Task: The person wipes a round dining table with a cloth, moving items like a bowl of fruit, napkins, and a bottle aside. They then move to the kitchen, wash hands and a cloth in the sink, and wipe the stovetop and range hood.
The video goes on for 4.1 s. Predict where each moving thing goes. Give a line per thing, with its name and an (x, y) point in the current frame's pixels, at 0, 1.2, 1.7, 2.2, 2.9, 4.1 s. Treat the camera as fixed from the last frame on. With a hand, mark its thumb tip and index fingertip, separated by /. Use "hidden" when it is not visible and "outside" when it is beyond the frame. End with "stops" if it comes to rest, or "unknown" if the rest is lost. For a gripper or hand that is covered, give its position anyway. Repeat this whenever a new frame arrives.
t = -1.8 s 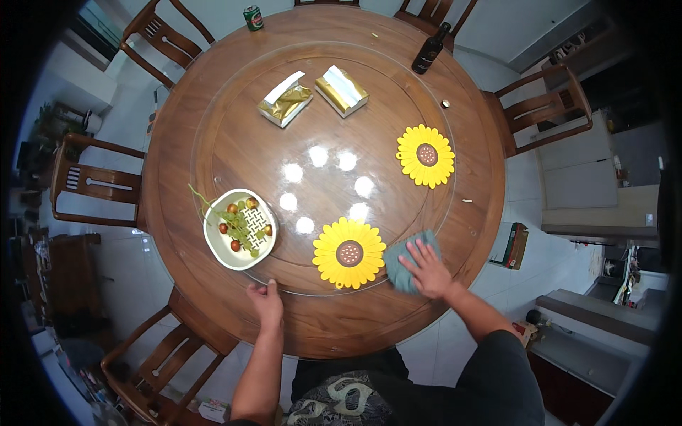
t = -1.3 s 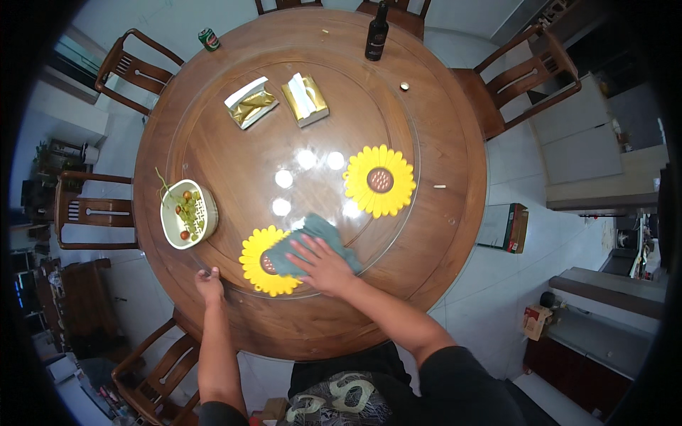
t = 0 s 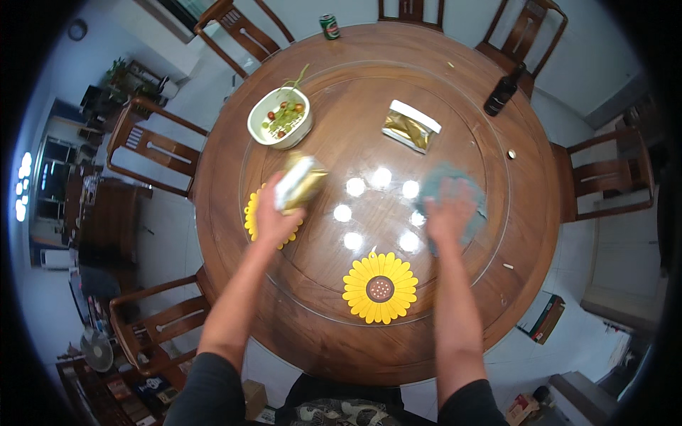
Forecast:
grey-green cleaning cloth: (452, 204) (423, 256) (343, 190) (376, 309) (472, 174) (506, 236)
white fruit basket: (280, 117) (280, 117) (280, 117) (339, 90) (453, 93) (502, 139)
crumpled gold tissue pack: (410, 127) (426, 133) (280, 240) (256, 216) (289, 117) (315, 99)
gold tissue pack: (300, 183) (286, 210) (286, 210) (244, 191) (324, 94) (362, 88)
yellow sunflower mat: (266, 217) (266, 217) (266, 217) (272, 142) (364, 81) (407, 89)
yellow sunflower mat: (379, 288) (379, 288) (379, 288) (276, 260) (288, 160) (300, 143)
round lazy Susan turntable: (368, 183) (368, 183) (368, 183) (358, 198) (388, 178) (390, 197)
left hand: (298, 206)/(283, 176) (420, 149)/(427, 141) (288, 257)/(274, 241) (288, 291)/(265, 281) (282, 246)/(261, 232) (311, 283)/(278, 264)
right hand: (430, 201)/(447, 180) (402, 273)/(413, 245) (329, 199)/(327, 173) (365, 326)/(364, 300) (451, 162)/(472, 146) (490, 235)/(508, 215)

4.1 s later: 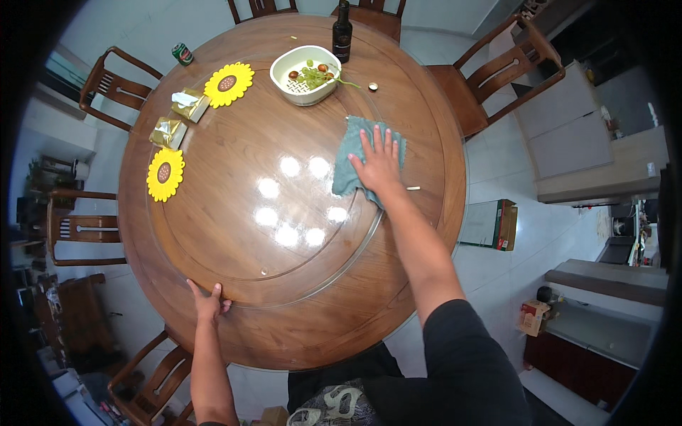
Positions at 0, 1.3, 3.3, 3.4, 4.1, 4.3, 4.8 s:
grey-green cleaning cloth: (369, 158) (410, 131) (182, 320) (178, 317) (242, 346) (241, 346) (232, 354)
white fruit basket: (306, 75) (330, 125) stops
crumpled gold tissue pack: (168, 132) (190, 104) stops
gold tissue pack: (190, 104) (220, 85) stops
yellow sunflower mat: (228, 84) (266, 83) stops
yellow sunflower mat: (164, 174) (170, 141) stops
round lazy Susan turntable: (266, 181) (249, 182) stops
wooden dining chair: (162, 378) (162, 378) (140, 396) (139, 397) (139, 406) (145, 416) outside
left hand: (218, 285)/(189, 282) (321, 323)/(299, 313) outside outside outside/(127, 420) outside outside
right hand: (350, 164)/(360, 138) (437, 125)/(430, 104) (154, 361)/(146, 344) (149, 357)/(141, 341) (195, 382)/(199, 375) (193, 385)/(199, 377) (219, 420)/(225, 414)

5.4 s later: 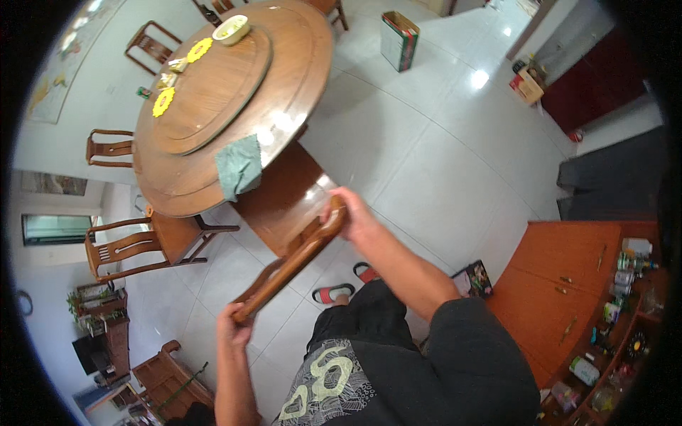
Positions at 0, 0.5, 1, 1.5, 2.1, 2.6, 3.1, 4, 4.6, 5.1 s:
grey-green cleaning cloth: (239, 166) (239, 166) (239, 166) (239, 166) (239, 166) (239, 166) (239, 166) (149, 160) (220, 167) (150, 146)
wooden dining chair: (293, 234) (311, 186) (309, 164) stops
wooden dining chair: (151, 242) (151, 242) (151, 242) (141, 239) (157, 246) (183, 260) (166, 252) (155, 246) stops
left hand: (235, 306)/(241, 299) (264, 227)/(267, 228) (133, 275)/(135, 274) (84, 276)/(89, 273) (84, 267)/(84, 265) (103, 286)/(100, 274) (101, 267)/(103, 259) (106, 216)/(108, 213) (102, 213)/(104, 213) (112, 172)/(115, 172)
right hand: (329, 190)/(328, 200) (365, 106)/(357, 121) (278, 276)/(275, 278) (130, 269)/(137, 273) (133, 264)/(133, 264) (161, 280)/(163, 281) (165, 221)/(171, 216) (127, 170)/(126, 158) (178, 158)/(183, 148) (134, 138)/(138, 135)

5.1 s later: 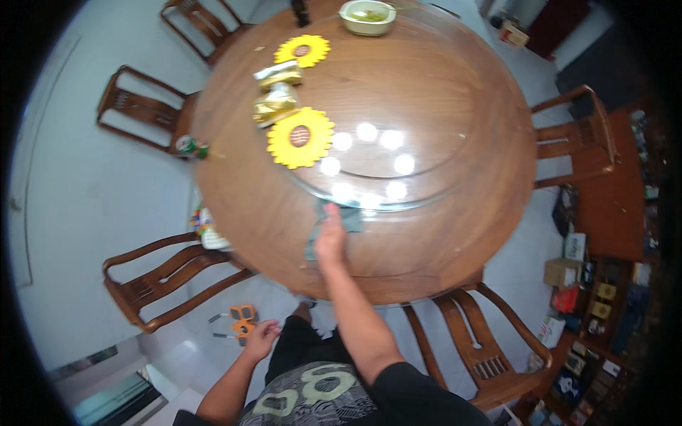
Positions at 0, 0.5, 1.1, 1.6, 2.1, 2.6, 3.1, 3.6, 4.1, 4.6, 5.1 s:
grey-green cleaning cloth: (335, 226) (404, 265) (239, 172) (434, 256) (319, 227) (374, 225) (312, 243) (304, 258) (298, 258) (298, 258) (245, 188)
wooden dining chair: (176, 277) (176, 277) (158, 271) (178, 278) (198, 291) (216, 312) (195, 315) (174, 303) (170, 326) (190, 328) (187, 266)
left hand: (276, 328)/(276, 323) (182, 337)/(184, 335) (122, 301)/(123, 293) (140, 318)/(141, 306) (175, 345)/(173, 333) (193, 366)/(196, 356) (131, 328)/(142, 327) (158, 309)/(162, 301) (161, 323)/(162, 320) (178, 335)/(186, 328) (138, 179)/(137, 161)
right hand: (330, 221)/(333, 211) (354, 285)/(364, 275) (212, 181)/(215, 167) (425, 251)/(443, 238) (289, 211)/(309, 195) (390, 228)/(398, 210) (280, 229)/(297, 213) (274, 256)/(284, 246) (217, 346)/(225, 352) (244, 350)/(259, 349) (217, 191)/(228, 189)

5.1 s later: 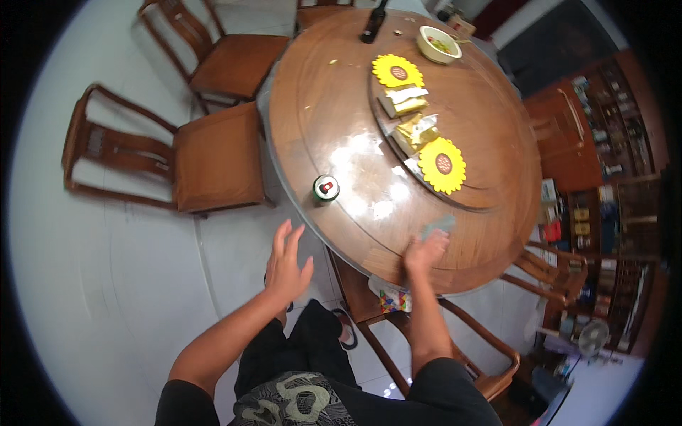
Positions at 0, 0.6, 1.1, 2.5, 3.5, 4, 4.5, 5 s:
grey-green cleaning cloth: (437, 229) (484, 237) (378, 84) (297, 78) (304, 119) (337, 46) (334, 89) (385, 140)
green drink can: (325, 191) (329, 157) (265, 138) (181, 109) (224, 111) (271, 89) (250, 95) (268, 88)
left hand: (325, 263)/(319, 231) (353, 135)/(359, 108) (293, 102)/(295, 78) (183, 77)/(185, 62) (231, 79)/(230, 63) (277, 65)/(279, 47) (260, 72)/(262, 55) (279, 73)/(285, 55)
right hand: (431, 241)/(454, 234) (478, 220)/(494, 218) (370, 76)/(384, 69) (284, 62)/(289, 47) (290, 108)/(285, 95) (341, 42)/(343, 32) (314, 75)/(314, 63) (417, 119)/(419, 119)

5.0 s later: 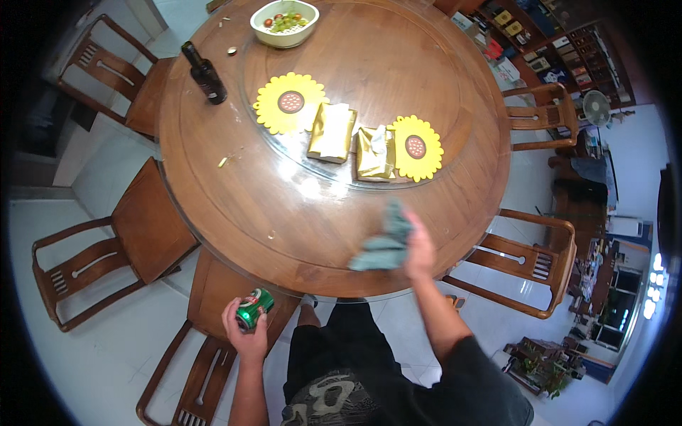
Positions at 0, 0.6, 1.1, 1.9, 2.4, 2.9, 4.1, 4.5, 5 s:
grey-green cleaning cloth: (385, 241) (286, 188) (400, 202) (366, 211) (461, 234) (271, 298) (412, 311) (409, 306) (404, 287)
green drink can: (254, 309) (257, 311) (284, 260) (277, 238) (271, 207) (274, 213) stops
wooden dining chair: (215, 351) (215, 351) (215, 351) (215, 351) (215, 351) (240, 400) outside outside (209, 402)
left hand: (261, 317)/(239, 301) (270, 311)/(246, 295) (322, 260)/(302, 242) (343, 231)/(323, 214) (300, 211)/(254, 188) outside outside outside (157, 398)/(145, 383)
right hand: (414, 230)/(406, 212) (253, 165)/(276, 143) (415, 199)/(419, 170) (347, 209)/(347, 186) (443, 252)/(455, 230) (295, 300)/(275, 292) (409, 316)/(416, 301) (406, 313)/(411, 297) (394, 301)/(404, 280)

